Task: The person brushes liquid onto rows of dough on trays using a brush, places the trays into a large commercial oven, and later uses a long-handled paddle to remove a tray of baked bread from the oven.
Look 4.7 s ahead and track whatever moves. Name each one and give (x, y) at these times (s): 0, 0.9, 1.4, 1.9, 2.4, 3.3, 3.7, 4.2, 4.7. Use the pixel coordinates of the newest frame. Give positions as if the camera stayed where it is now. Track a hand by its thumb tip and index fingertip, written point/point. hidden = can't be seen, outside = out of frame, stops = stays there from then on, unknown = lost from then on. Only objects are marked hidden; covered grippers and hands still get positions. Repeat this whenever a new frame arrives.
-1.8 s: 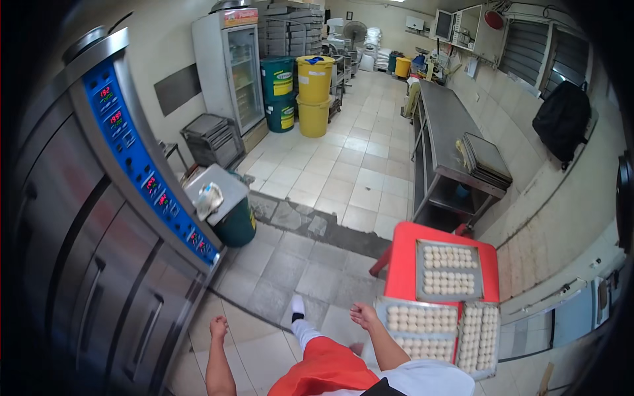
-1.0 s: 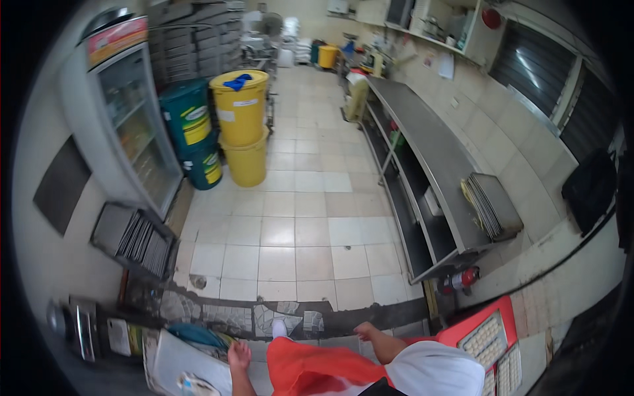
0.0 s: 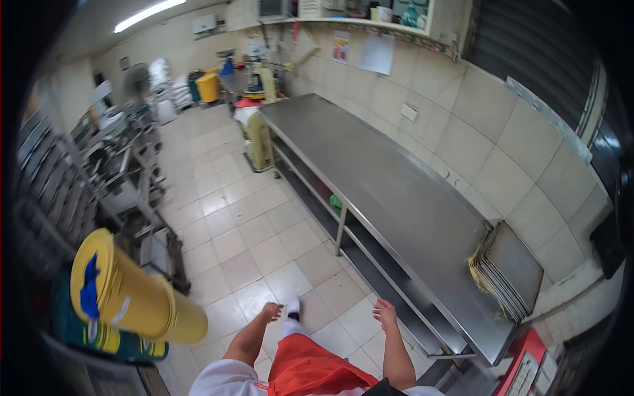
green plastic dipper: (336, 202) (323, 230) (313, 250) outside hidden hidden hidden hidden hidden
yellow-handled brush: hidden hidden (306, 257) outside outside hidden hidden hidden hidden
left hand: (283, 307)/(283, 307) (331, 203)/(332, 207) (301, 251)/(299, 251) (370, 385)/(365, 379) outside unknown
right hand: (377, 304)/(377, 302) (321, 318)/(322, 324) (317, 344)/(323, 349) (367, 395)/(381, 395) outside unknown

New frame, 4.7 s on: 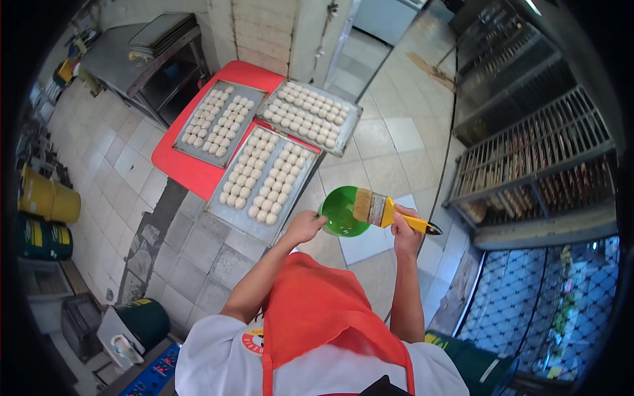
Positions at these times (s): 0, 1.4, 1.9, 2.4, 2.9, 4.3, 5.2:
green plastic dipper: (346, 212) (268, 182) (260, 183) (246, 195) (220, 262) (236, 249) (226, 248)
yellow-handled brush: (390, 214) (295, 126) (281, 140) (278, 150) (296, 133) (269, 220) (279, 165)
left hand: (326, 219)/(317, 225) (264, 203)/(265, 210) (255, 204)/(257, 211) (244, 217)/(249, 222) (232, 281)/(239, 285) (238, 270)/(246, 273) (226, 270)/(231, 271)
right hand: (396, 214)/(397, 207) (302, 115)/(296, 114) (288, 128)/(282, 128) (283, 139)/(277, 140) (293, 136)/(296, 137) (277, 222)/(268, 221) (285, 172)/(279, 170)

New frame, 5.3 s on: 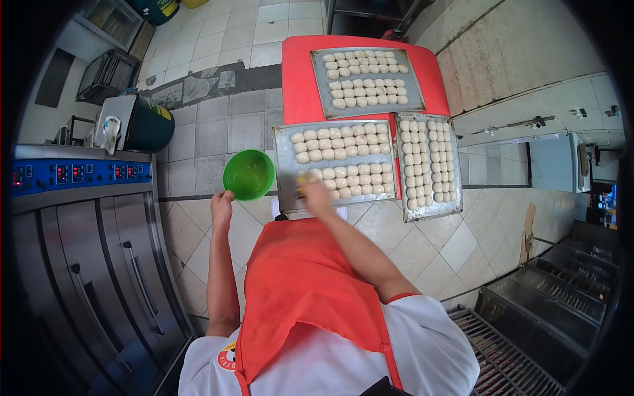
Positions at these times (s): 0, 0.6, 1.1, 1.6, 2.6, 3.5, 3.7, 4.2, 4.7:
green plastic dipper: (249, 175) (279, 162) (270, 152) (258, 139) (239, 160) (242, 154) (236, 158) (237, 160) (268, 149)
yellow-handled brush: (302, 183) (283, 156) (391, 141) (372, 145) (333, 148) (280, 160) (286, 169) (296, 136) (335, 156)
left hand: (229, 192)/(233, 196) (256, 171)/(254, 171) (248, 164)/(248, 169) (237, 153)/(237, 158) (225, 176)/(226, 181) (226, 172)/(232, 175) (219, 176)/(224, 179) (222, 179)/(223, 186) (250, 165)/(252, 172)
right hand: (307, 195)/(302, 188) (290, 171)/(283, 160) (393, 135)/(393, 134) (367, 145)/(370, 149) (333, 146)/(334, 144) (283, 169)/(280, 162) (285, 180)/(282, 174) (295, 145)/(296, 137) (342, 167)/(336, 157)

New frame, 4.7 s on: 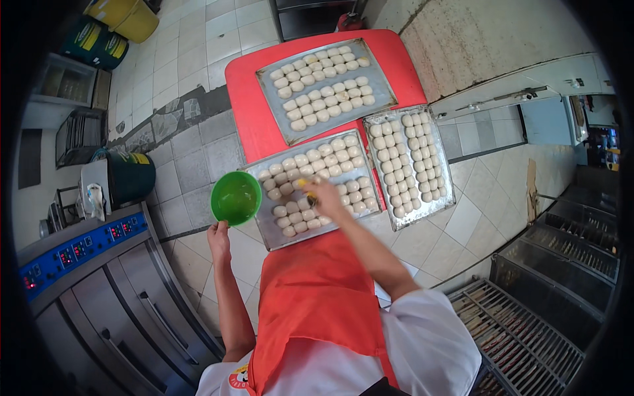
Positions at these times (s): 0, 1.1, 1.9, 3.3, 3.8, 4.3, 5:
green plastic dipper: (236, 198) (300, 211) (365, 210) (404, 246) (419, 236) (422, 251) (413, 248)
yellow-handled brush: (304, 189) (345, 213) (400, 157) (397, 146) (432, 241) (400, 198) (441, 244)
left hand: (223, 220)/(227, 224) (284, 231)/(280, 231) (354, 232)/(352, 232) (405, 270)/(405, 270) (419, 255)/(413, 255) (425, 273)/(421, 272) (418, 267)/(413, 267)
right hand: (314, 198)/(306, 190) (345, 223)/(343, 221) (400, 157)/(398, 155) (405, 151)/(402, 148) (436, 235)/(430, 239) (398, 200)/(397, 197) (449, 244)/(445, 245)

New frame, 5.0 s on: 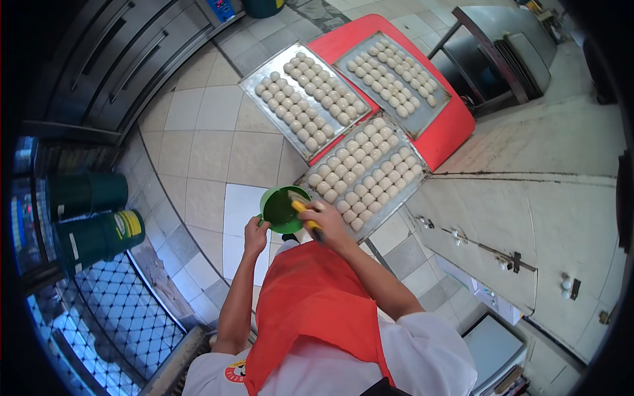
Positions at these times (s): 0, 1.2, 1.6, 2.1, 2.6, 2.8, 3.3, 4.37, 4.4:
green plastic dipper: (285, 209) (275, 197) (286, 188) (325, 201) (316, 192) (312, 184) (366, 195) (307, 158) (305, 160)
yellow-handled brush: (303, 213) (336, 180) (336, 164) (358, 194) (398, 153) hidden hidden (424, 153) (416, 155)
left hand: (267, 223)/(265, 222) (258, 217)/(259, 223) (269, 206)/(269, 211) (303, 210)/(303, 211) (296, 202)/(296, 206) (292, 195)/(292, 199) (342, 188)/(341, 188) (285, 169)/(289, 169) (284, 172)/(289, 171)
right hand: (307, 226)/(304, 218) (346, 179)/(345, 181) (340, 163)/(337, 160) (356, 200)/(355, 197) (396, 158)/(395, 156) (349, 219)/(349, 215) (356, 214)/(357, 210) (416, 160)/(418, 159) (415, 157)/(419, 157)

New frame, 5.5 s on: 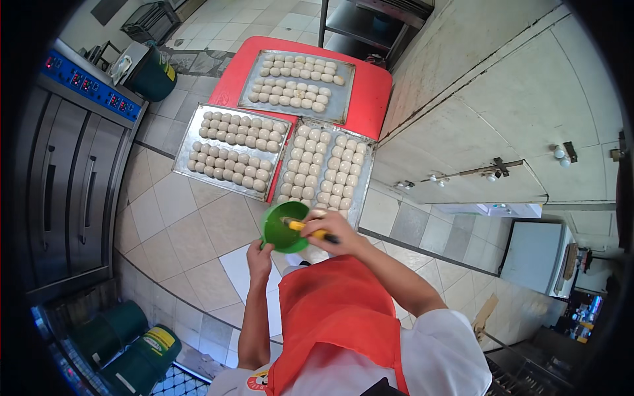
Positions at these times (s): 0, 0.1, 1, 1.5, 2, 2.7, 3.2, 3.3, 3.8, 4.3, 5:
green plastic dipper: (287, 228) (303, 223) (263, 247) (269, 254) (294, 243) (271, 263) (267, 259) (261, 258) (222, 255) (176, 199) (153, 132)
yellow-handled brush: (304, 228) (302, 238) (343, 147) (354, 148) (308, 245) (334, 186) (327, 246) (338, 196) (214, 247) (209, 169) (240, 142)
left hand: (269, 243)/(269, 244) (282, 242)/(283, 242) (262, 273)/(265, 271) (269, 280)/(274, 276) (291, 265)/(292, 263) (273, 288)/(275, 287) (263, 281)/(266, 282) (257, 282)/(259, 283) (210, 275)/(208, 270) (164, 216)/(167, 214) (139, 139)/(138, 140)
right hand: (311, 241)/(306, 234) (307, 242)/(301, 235) (346, 148)/(347, 147) (355, 163)/(354, 157) (312, 247)/(309, 246) (336, 187)/(339, 184) (332, 238)/(327, 235) (339, 200)/(337, 196) (217, 251)/(212, 247) (219, 166)/(222, 161) (236, 147)/(238, 142)

